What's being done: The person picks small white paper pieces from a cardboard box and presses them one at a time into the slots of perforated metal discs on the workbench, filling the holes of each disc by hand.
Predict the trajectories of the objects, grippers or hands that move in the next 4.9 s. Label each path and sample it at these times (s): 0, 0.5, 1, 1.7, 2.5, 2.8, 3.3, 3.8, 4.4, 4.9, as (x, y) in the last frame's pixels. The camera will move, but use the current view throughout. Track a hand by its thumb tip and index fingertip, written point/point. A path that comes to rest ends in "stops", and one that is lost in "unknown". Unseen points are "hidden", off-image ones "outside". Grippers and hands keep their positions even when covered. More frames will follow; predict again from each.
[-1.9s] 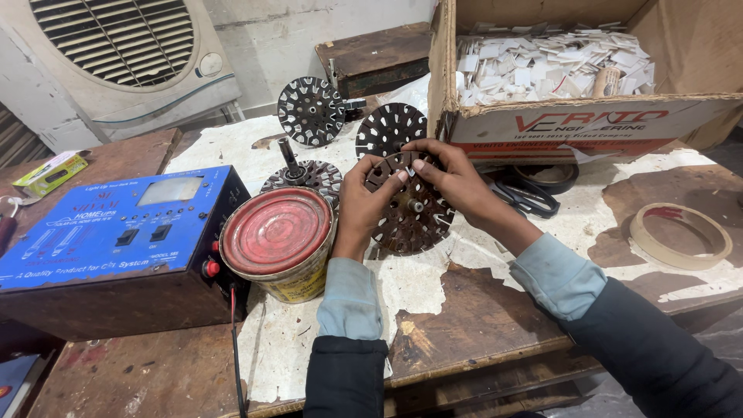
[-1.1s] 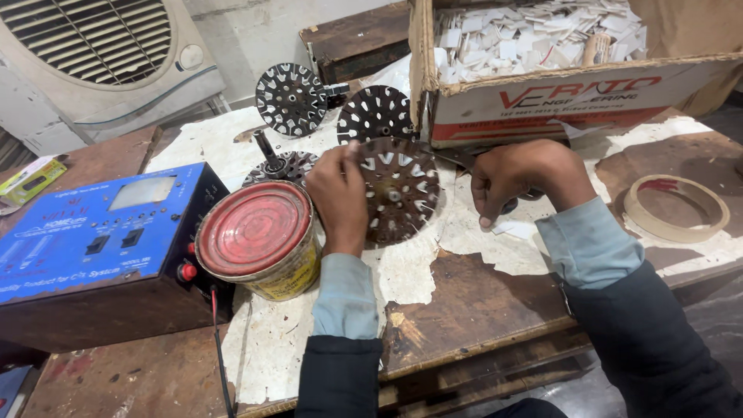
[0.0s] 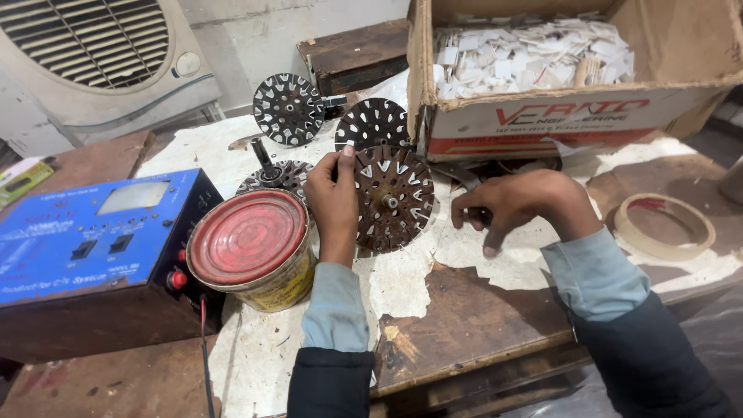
small white paper piece: hidden (486, 238) (435, 155) (367, 142) (384, 140) (384, 143) (391, 141) (382, 142) (380, 150) (382, 149)
left hand: (348, 147)/(353, 164) (351, 146)/(356, 158) (358, 146)/(363, 137) (366, 143)/(365, 127) (380, 147)/(374, 141) (376, 146)/(375, 139) (372, 152)/(379, 138) (374, 145)/(368, 147) (380, 153)/(375, 154) (377, 152)/(377, 150)
right hand: (491, 254)/(463, 227) (480, 245)/(472, 224) (437, 147)/(428, 139) (371, 140)/(369, 128) (394, 143)/(390, 132) (395, 140)/(386, 130) (404, 137)/(393, 137) (397, 149)/(382, 108) (391, 162)/(382, 144) (396, 162)/(388, 144)

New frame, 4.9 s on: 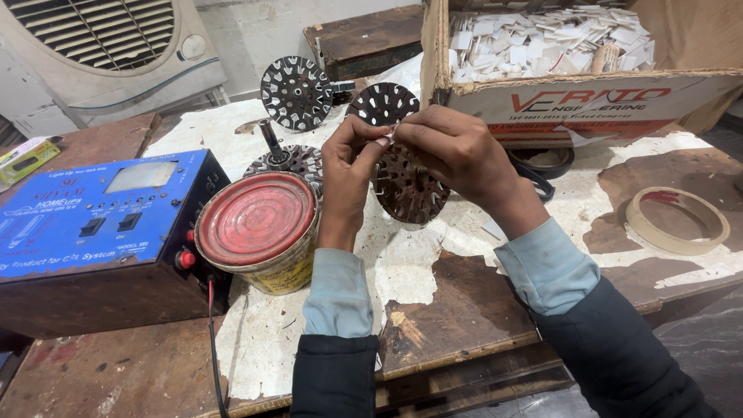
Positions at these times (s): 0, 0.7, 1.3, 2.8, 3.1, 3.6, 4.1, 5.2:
brown slotted metal disc with shaft: (410, 181) (413, 174) (410, 176) (409, 177) (410, 177) (411, 175) (411, 177) (389, 180)
small white paper piece: (390, 136) (413, 141) (402, 144) (399, 145) (398, 144) (399, 145) (413, 138) hidden
left hand: (385, 138)/(385, 137) (379, 137)/(395, 139) (379, 137)/(396, 145) (382, 140)/(394, 138) (383, 140)/(396, 137) (384, 138)/(393, 140) (405, 144)/(397, 150) (377, 145)/(365, 142)
right hand: (404, 149)/(397, 130) (419, 141)/(417, 133) (407, 143)/(406, 133) (403, 144)/(406, 137) (400, 144)/(402, 139) (403, 146)/(414, 126) (419, 126)/(415, 110) (428, 139)/(417, 130)

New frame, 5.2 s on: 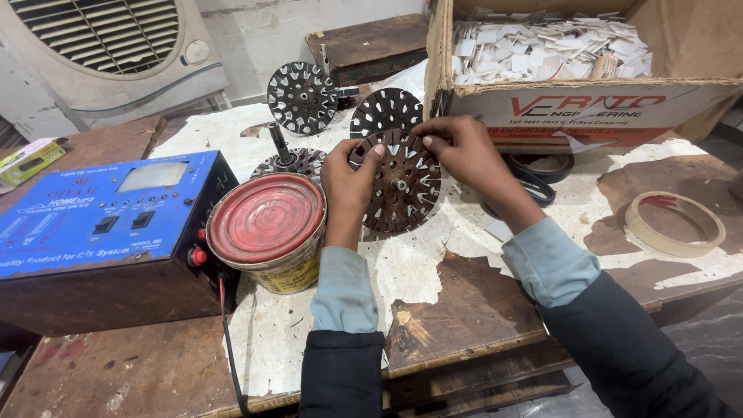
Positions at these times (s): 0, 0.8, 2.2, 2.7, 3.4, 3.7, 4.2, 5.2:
brown slotted metal disc with shaft: (395, 182) (411, 185) stops
small white paper piece: (498, 230) (483, 222) (417, 137) (415, 132) (400, 134) stops
left hand: (380, 149)/(368, 146) (498, 230)/(489, 195) (410, 135)/(420, 133) (409, 137)/(408, 131) (390, 141)/(392, 134) (394, 142)/(395, 137) (394, 133)/(400, 145) (395, 134)/(396, 134)
right hand: (430, 144)/(419, 135) (502, 198)/(496, 181) (427, 131)/(419, 128) (422, 136)/(414, 117) (413, 132)/(415, 125) (408, 143)/(404, 123) (420, 141)/(408, 129) (417, 133)/(410, 120)

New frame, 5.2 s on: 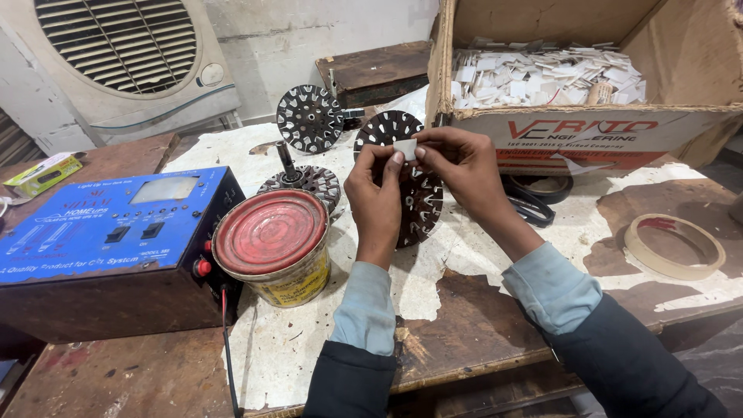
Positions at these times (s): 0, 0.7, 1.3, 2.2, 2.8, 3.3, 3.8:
small white paper piece: (405, 150) (409, 160) (406, 157) (409, 155) (395, 172) stops
left hand: (398, 153)/(399, 153) (400, 160)/(400, 154) (396, 157)/(391, 155) (361, 157)/(361, 148) (375, 154)/(380, 153) (382, 155)/(390, 151) (386, 155)/(394, 152)
right hand: (419, 152)/(413, 140) (418, 154)/(411, 151) (412, 173)/(402, 139) (419, 155)/(418, 149) (404, 174)/(402, 166) (406, 174)/(402, 168) (400, 177)/(406, 166)

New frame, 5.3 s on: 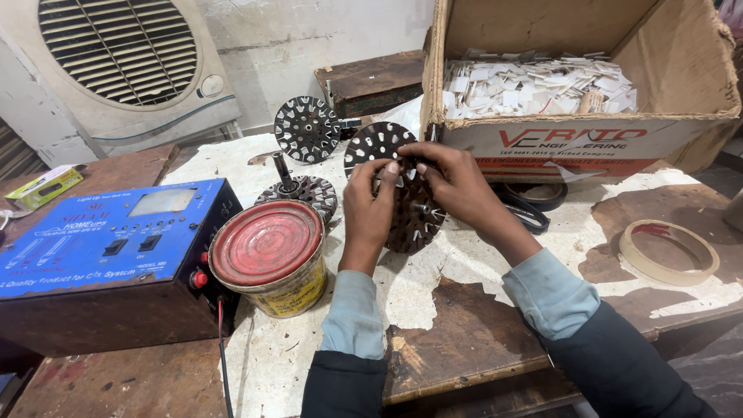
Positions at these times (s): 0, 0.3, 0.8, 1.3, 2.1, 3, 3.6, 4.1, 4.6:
brown slotted metal disc with shaft: (406, 207) (404, 207) (407, 208) (405, 207) (395, 212) stops
bunch of white paper pieces: hidden hidden hidden (452, 113) (441, 210) (457, 238) stops
small white paper piece: hidden hidden hidden hidden hidden hidden (461, 229) (454, 208) (415, 188)
left hand: (395, 166)/(391, 164) (383, 181)/(380, 152) (392, 181)/(386, 157) (375, 169)/(366, 163) (354, 175)/(353, 160) (351, 175)/(348, 154) (349, 165)/(348, 157) (373, 166)/(365, 164) (382, 157)/(387, 167)
right hand: (420, 167)/(403, 151) (413, 165)/(400, 148) (463, 81)/(457, 54) (456, 130)/(455, 119) (445, 218)/(451, 223) (469, 209)/(468, 208) (465, 240)/(462, 223) (459, 205)/(461, 196) (424, 185)/(418, 184)

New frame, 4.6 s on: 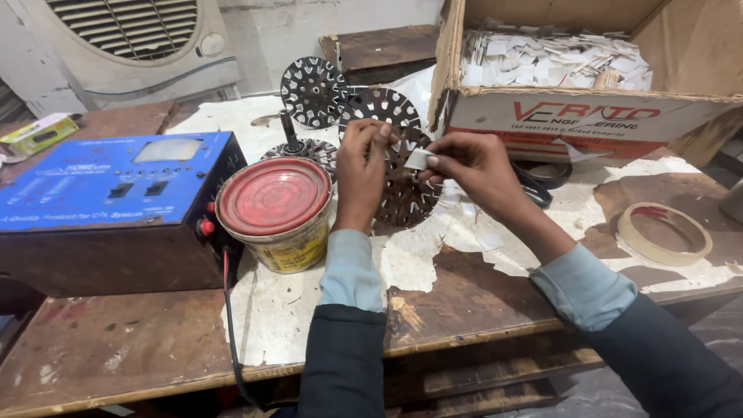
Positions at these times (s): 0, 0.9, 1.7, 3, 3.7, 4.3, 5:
brown slotted metal disc with shaft: (398, 179) (405, 183) (405, 183) (405, 183) (410, 175) stops
small white paper piece: (419, 159) (400, 136) (407, 143) (394, 137) (400, 155) (402, 152) (393, 148)
left hand: (388, 126)/(392, 137) (397, 139)/(393, 131) (392, 146)/(394, 144) (384, 142)/(390, 136) (382, 136)/(387, 152) (390, 143)/(394, 141) (385, 147)/(391, 146)
right hand: (428, 157)/(422, 156) (421, 139)/(408, 138) (417, 136)/(410, 135) (409, 149)/(400, 134) (405, 160)/(408, 154) (412, 152)/(407, 141) (420, 160)/(397, 143)

